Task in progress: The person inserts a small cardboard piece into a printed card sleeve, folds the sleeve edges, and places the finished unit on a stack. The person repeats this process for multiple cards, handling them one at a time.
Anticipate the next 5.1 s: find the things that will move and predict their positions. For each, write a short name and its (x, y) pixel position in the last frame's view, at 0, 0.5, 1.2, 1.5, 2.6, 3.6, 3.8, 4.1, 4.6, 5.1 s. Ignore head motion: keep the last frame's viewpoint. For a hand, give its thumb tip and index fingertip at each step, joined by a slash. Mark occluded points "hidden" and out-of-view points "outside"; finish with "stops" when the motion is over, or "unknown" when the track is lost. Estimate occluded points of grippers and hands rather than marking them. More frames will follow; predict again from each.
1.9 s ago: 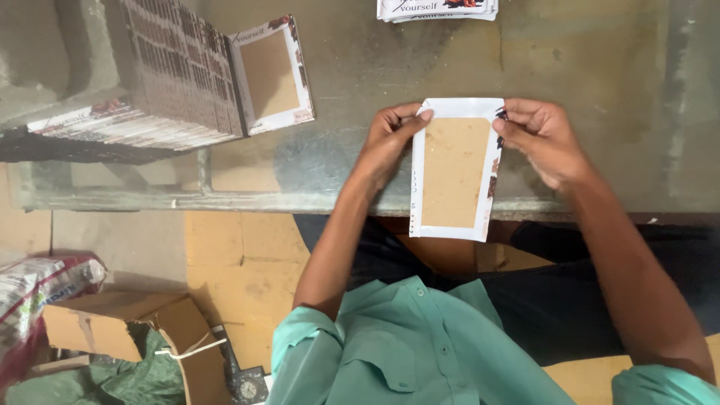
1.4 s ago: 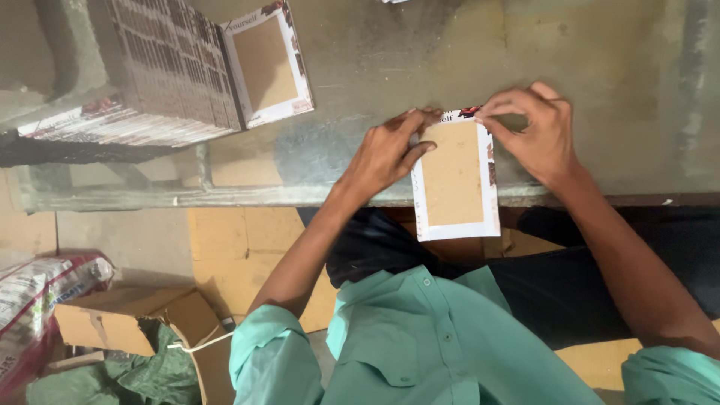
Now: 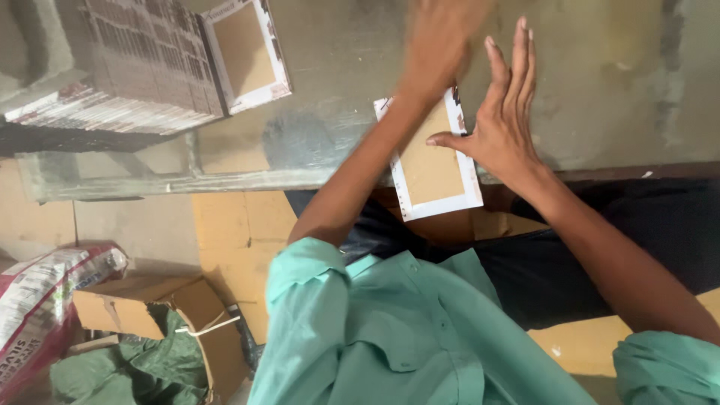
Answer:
cardboard piece with printed paper cover: (429, 154) (460, 157) (458, 145) (450, 137) (440, 139) (433, 145) (430, 144) (429, 143) (430, 147) (422, 151)
left hand: (463, 43)/outside (476, 47)/(459, 34) (419, 98)/(436, 105) (401, 89)/(429, 102) (412, 90)/(421, 89) (421, 139)/(430, 109) (418, 136)/(427, 114) (410, 90)/(419, 88) (467, 61)/(505, 18) (528, 50)/(557, 6)
right hand: (430, 142)/(497, 49) (449, 198)/(467, 81) (481, 110)/(478, 100) (512, 74)/(489, 89) (486, 103)/(480, 89) (438, 152)/(430, 86) (439, 148)/(432, 95) (437, 145)/(431, 105) (434, 147)/(454, 80) (427, 143)/(477, 67)

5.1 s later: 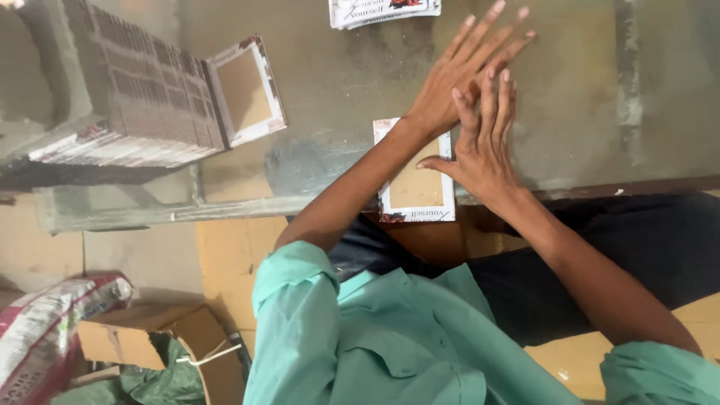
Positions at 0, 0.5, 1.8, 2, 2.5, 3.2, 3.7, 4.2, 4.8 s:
cardboard piece with printed paper cover: (414, 168) (415, 164) (248, 99) stops
cardboard piece with printed paper cover: (382, 9) (382, 9) outside outside outside outside outside outside outside
left hand: (507, 71)/(529, 30) (403, 137)/(399, 129) outside outside outside/(405, 3) outside outside outside/(378, 1) outside
right hand: (419, 161)/(459, 87) (414, 208)/(429, 127) (420, 162)/(424, 144) (426, 161)/(429, 141) (426, 161)/(428, 144) (431, 157)/(432, 138) stops

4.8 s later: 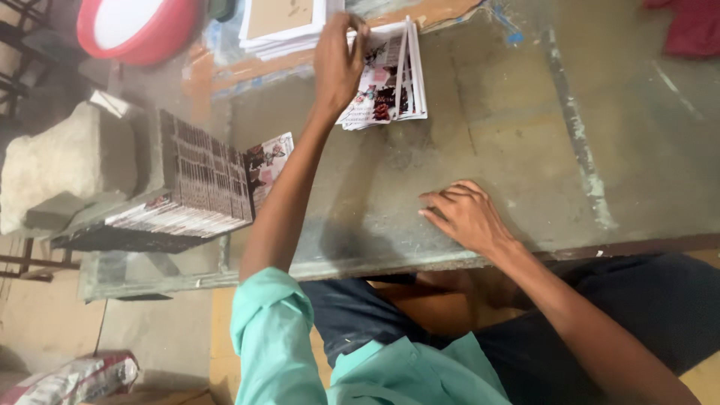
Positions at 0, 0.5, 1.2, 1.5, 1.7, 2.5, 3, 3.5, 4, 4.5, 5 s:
cardboard piece with printed paper cover: (371, 72) (370, 58) (382, 105) (413, 239) (413, 250) (404, 214) (408, 213) (407, 209) (406, 205) (388, 206) (392, 211)
left hand: (365, 27)/(359, 23) (404, 140)/(393, 87) (379, 123)/(379, 102) (370, 203)/(382, 190) (359, 237)/(381, 209) (384, 205)/(389, 180) (388, 214)/(396, 195) (386, 218)/(401, 195) (394, 222)/(366, 180) (398, 236)/(373, 191) (386, 228)/(378, 204)
right hand: (424, 212)/(426, 197) (439, 168)/(440, 146) (451, 188)/(456, 167) (471, 233)/(460, 214) (460, 237)/(454, 225) (419, 190)/(410, 179) (407, 206)/(404, 184) (399, 223)/(392, 182) (415, 220)/(439, 161) (395, 231)/(389, 191) (396, 230)/(391, 208)

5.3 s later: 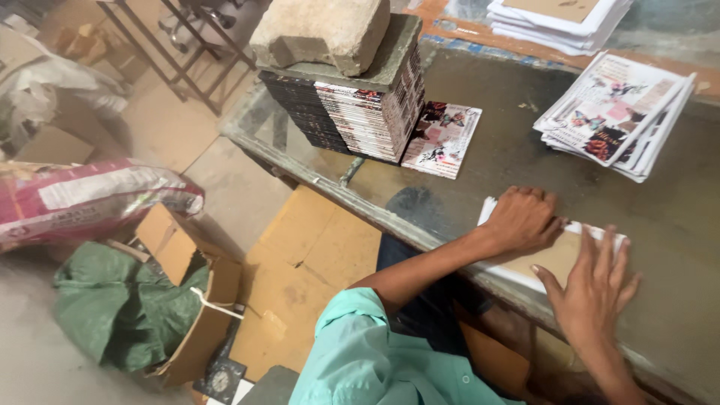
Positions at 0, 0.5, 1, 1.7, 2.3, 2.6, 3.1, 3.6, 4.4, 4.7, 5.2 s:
cardboard piece with printed paper cover: (551, 252) (615, 226) (558, 316) (582, 277) (584, 280) (581, 279) (585, 275) (580, 272) (568, 247) (581, 276) (587, 273)
left hand: (563, 220)/(545, 211) (566, 229)/(559, 218) (548, 303)/(607, 282) (560, 244)/(584, 233) (555, 261)/(567, 251) (553, 266)/(564, 256) (555, 263)/(565, 253) (563, 294)/(565, 232) (558, 231)/(540, 238) (571, 233)/(579, 237) (571, 210)/(585, 232)
right hand: (537, 270)/(587, 233) (608, 256)/(611, 251) (578, 319)/(589, 303) (618, 278)/(628, 256) (609, 284)/(613, 267) (561, 277)/(574, 244) (565, 287)/(610, 251) (574, 287)/(658, 267) (575, 275)/(674, 243) (607, 265)/(619, 249) (679, 251)/(649, 255)

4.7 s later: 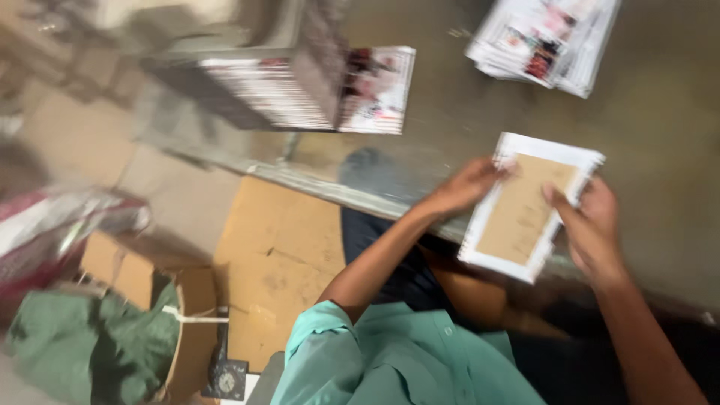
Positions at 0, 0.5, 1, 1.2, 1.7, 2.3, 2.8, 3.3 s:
cardboard piece with printed paper cover: (529, 207) (534, 204) (530, 208) (528, 209) (512, 230) (511, 235) (507, 223) (494, 217)
left hand: (512, 169)/(520, 169) (507, 146)/(524, 164) (512, 141)/(518, 165) (514, 142)/(518, 163) (511, 170)/(512, 167) (511, 204)/(529, 181) (523, 151)/(526, 151) (547, 155)/(579, 131)
right hand: (550, 191)/(557, 172) (609, 160)/(584, 170) (586, 166)/(582, 166) (579, 169)/(577, 169) (563, 197)/(569, 182) (520, 223)/(544, 163) (520, 211)/(526, 178) (500, 210)/(568, 156)

